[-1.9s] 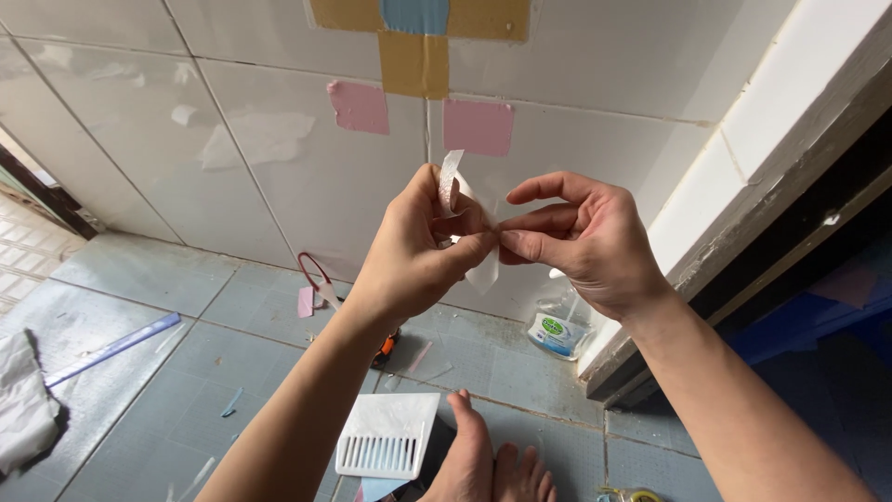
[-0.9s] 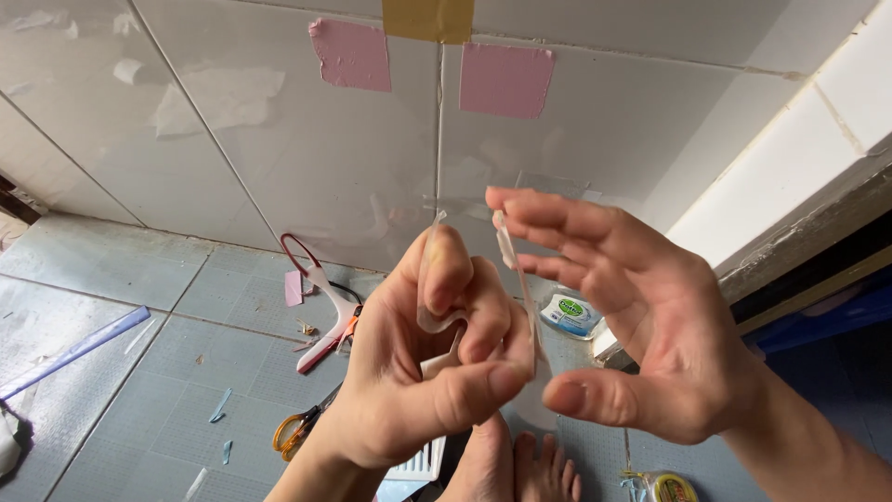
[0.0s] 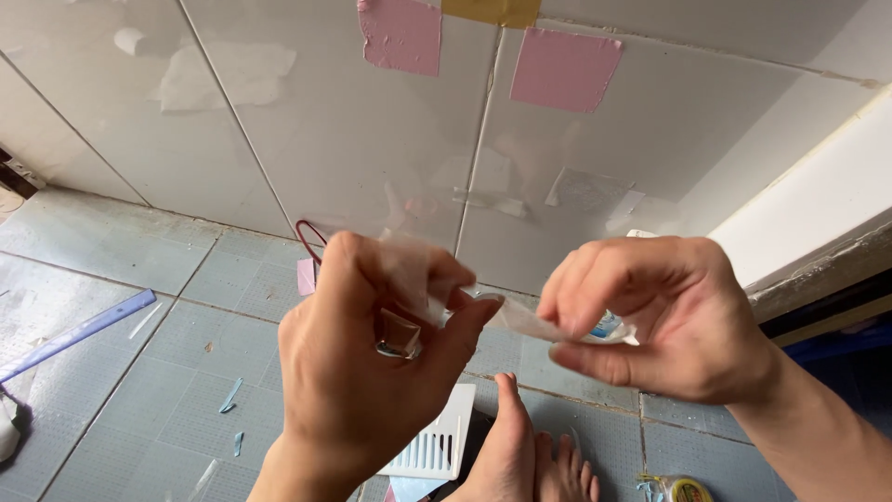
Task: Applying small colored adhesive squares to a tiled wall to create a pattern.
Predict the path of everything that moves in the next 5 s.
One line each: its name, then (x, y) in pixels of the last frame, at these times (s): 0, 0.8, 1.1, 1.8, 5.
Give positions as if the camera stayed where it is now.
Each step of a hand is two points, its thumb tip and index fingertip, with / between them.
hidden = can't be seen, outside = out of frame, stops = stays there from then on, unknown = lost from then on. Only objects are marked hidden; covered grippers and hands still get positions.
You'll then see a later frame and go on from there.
white marble-patterned adhesive square: (527, 321) (532, 360) (538, 353) (539, 343) (544, 250)
translucent backing paper strip: (407, 279) (488, 413) (487, 403) (481, 373) hidden
left hand: (488, 302)/(415, 290) (539, 369)/(489, 373) (535, 356)/(492, 364) (510, 335)/(476, 350) unknown
right hand: (569, 358)/(587, 334) (549, 393)/(559, 361) (548, 394)/(571, 367) (544, 366)/(566, 344) (590, 221)/(590, 210)

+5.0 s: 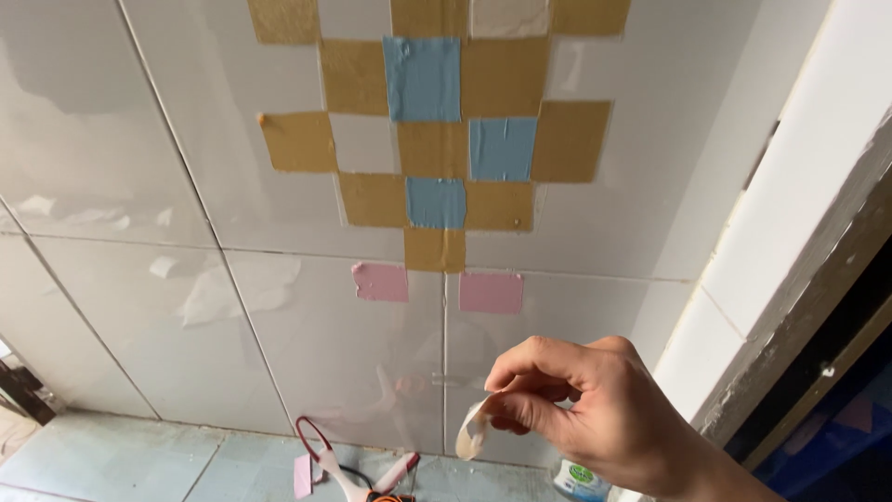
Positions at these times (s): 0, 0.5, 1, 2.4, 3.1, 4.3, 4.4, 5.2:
white marble-patterned adhesive square: (472, 428) (457, 321) (463, 278) (487, 242) (384, 98) (352, 39) stops
translucent backing paper strip: hidden hidden (396, 342) (359, 216) (278, 40) outside outside outside
right hand: (497, 407)/(496, 399) (507, 345)/(483, 326) (454, 321)/(473, 245) (482, 277)/(538, 243) (406, 144)/(402, 108) (373, 70)/(366, 10) (373, 69)/(365, 9) (380, 57)/outside

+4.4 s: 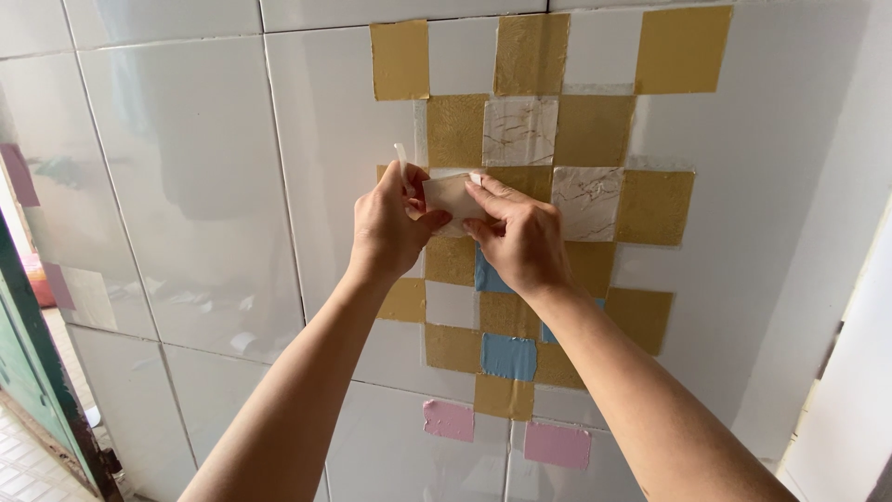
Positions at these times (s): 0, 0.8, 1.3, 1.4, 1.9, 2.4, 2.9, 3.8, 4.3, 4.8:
translucent backing paper strip: (403, 166) (410, 165) (421, 163) (424, 163) hidden hidden hidden (418, 155) (406, 155) (393, 156)
right hand: (467, 223)/(468, 183) (474, 216)/(466, 176) (473, 216)/(469, 178) (473, 216)/(469, 179) (473, 217)/(471, 179) (470, 216)/(471, 176) (470, 216)/(471, 177) (471, 216)/(471, 175) (472, 224)/(477, 169) (477, 227)/(498, 184)

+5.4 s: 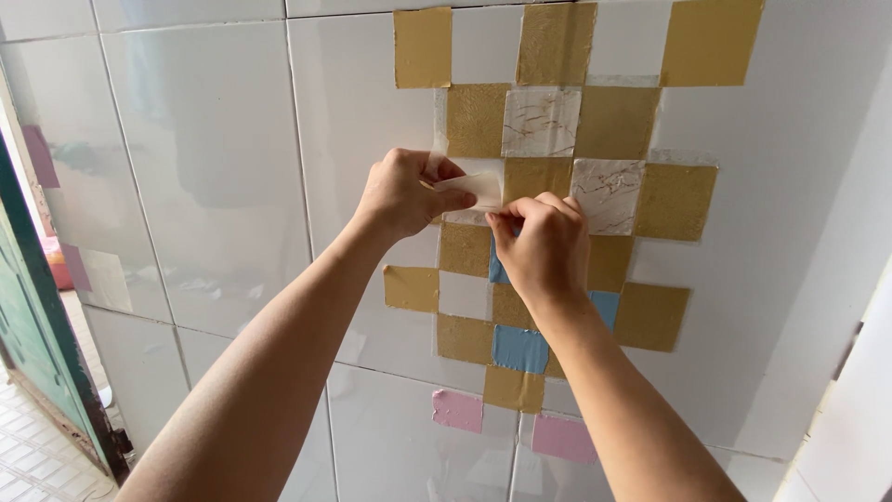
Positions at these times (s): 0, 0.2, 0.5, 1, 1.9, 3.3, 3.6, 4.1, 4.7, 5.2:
translucent backing paper strip: (436, 159) (436, 157) (425, 166) (423, 161) (418, 157) (429, 153) (471, 123) (463, 158) (436, 283) (412, 388)
left hand: (471, 199)/(456, 181) (465, 204)/(451, 190) (457, 209)/(445, 197) (458, 201)/(445, 189) (451, 192)/(443, 178) (463, 184)/(454, 149) (486, 194)/(477, 151) (472, 187)/(473, 174) (438, 299)/(470, 300) (367, 328)/(431, 316)
right hand: (490, 214)/(505, 218) (487, 219)/(503, 217) (486, 220)/(500, 209) (484, 222)/(498, 220) (476, 220)/(486, 222) (486, 217)/(510, 216) (486, 217)/(514, 218) (486, 229)/(508, 195) (439, 337)/(427, 286) (420, 392)/(418, 373)

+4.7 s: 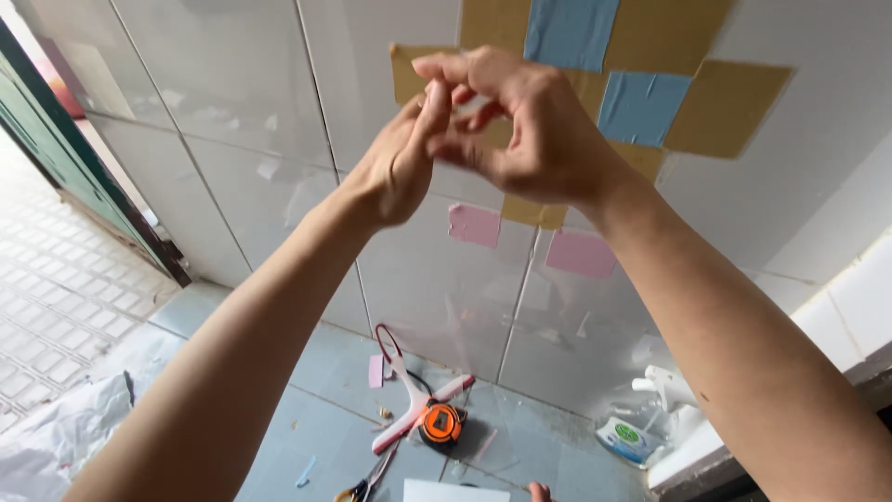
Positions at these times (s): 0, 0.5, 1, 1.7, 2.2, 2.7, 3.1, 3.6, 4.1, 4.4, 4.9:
translucent backing paper strip: (435, 73) (412, 209) (408, 242) (435, 165) (460, 135) (456, 148) hidden hidden hidden hidden hidden
white slotted plastic scraper: (456, 492) (456, 492) (456, 492) (456, 492) (456, 492) (456, 492) (456, 492) (456, 492) (442, 473) (440, 442) (477, 160)
left hand: (437, 89)/(480, 101) (352, 139)/(432, 127) (316, 182)/(380, 148) (430, 168)/(433, 141) (457, 147)/(459, 91) (449, 137)/(443, 117) (475, 177)/(466, 170) (157, 345)/(170, 309) outside/(457, 499) outside/(440, 473) (421, 216)/(441, 182)
right hand: (440, 142)/(422, 69) (421, 212)/(417, 191) (401, 240)/(397, 220) (454, 174)/(443, 161) (484, 126)/(474, 125) (462, 158)/(459, 151) (456, 183)/(481, 180) (478, 258)/(488, 229) (478, 377)/(470, 345) (475, 371)/(464, 324) (463, 205)/(448, 146)

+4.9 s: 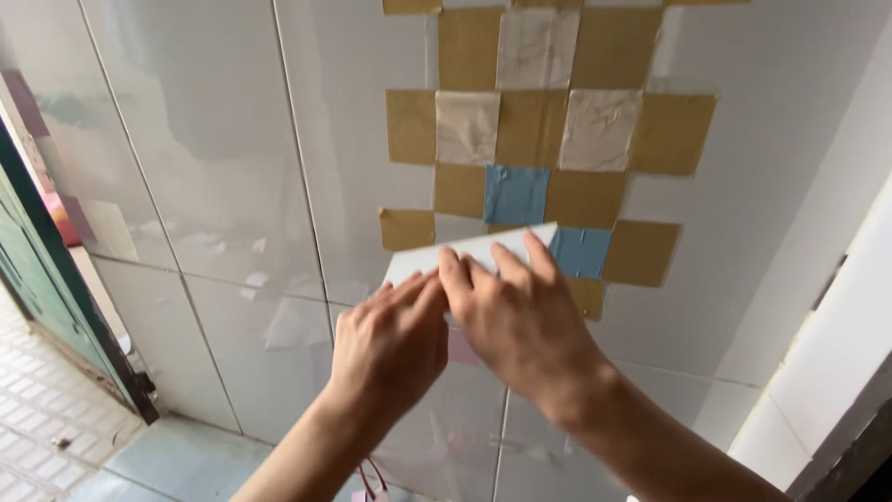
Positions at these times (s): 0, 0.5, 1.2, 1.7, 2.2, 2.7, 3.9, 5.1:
white marble-patterned adhesive square: (467, 127) (467, 127) (467, 127) (467, 127) (492, 102) (485, 119) (498, 113) (491, 127)
white slotted plastic scraper: (471, 262) (460, 163) (459, 194) (457, 197) (456, 197) (456, 198) (457, 189) (491, 180)
left hand: (425, 308)/(442, 280) (435, 197)/(451, 154) (472, 137)/(469, 77) (473, 141)/(486, 103) (471, 146)/(463, 110) (481, 142)/(459, 107) (464, 110)/(462, 111) (453, 176)/(472, 154)
right hand: (461, 299)/(448, 252) (480, 185)/(468, 169) (486, 206)/(476, 178) (487, 205)/(478, 180) (487, 206)/(478, 180) (487, 209)/(477, 179) (486, 202)/(479, 177) (471, 196)/(476, 165)

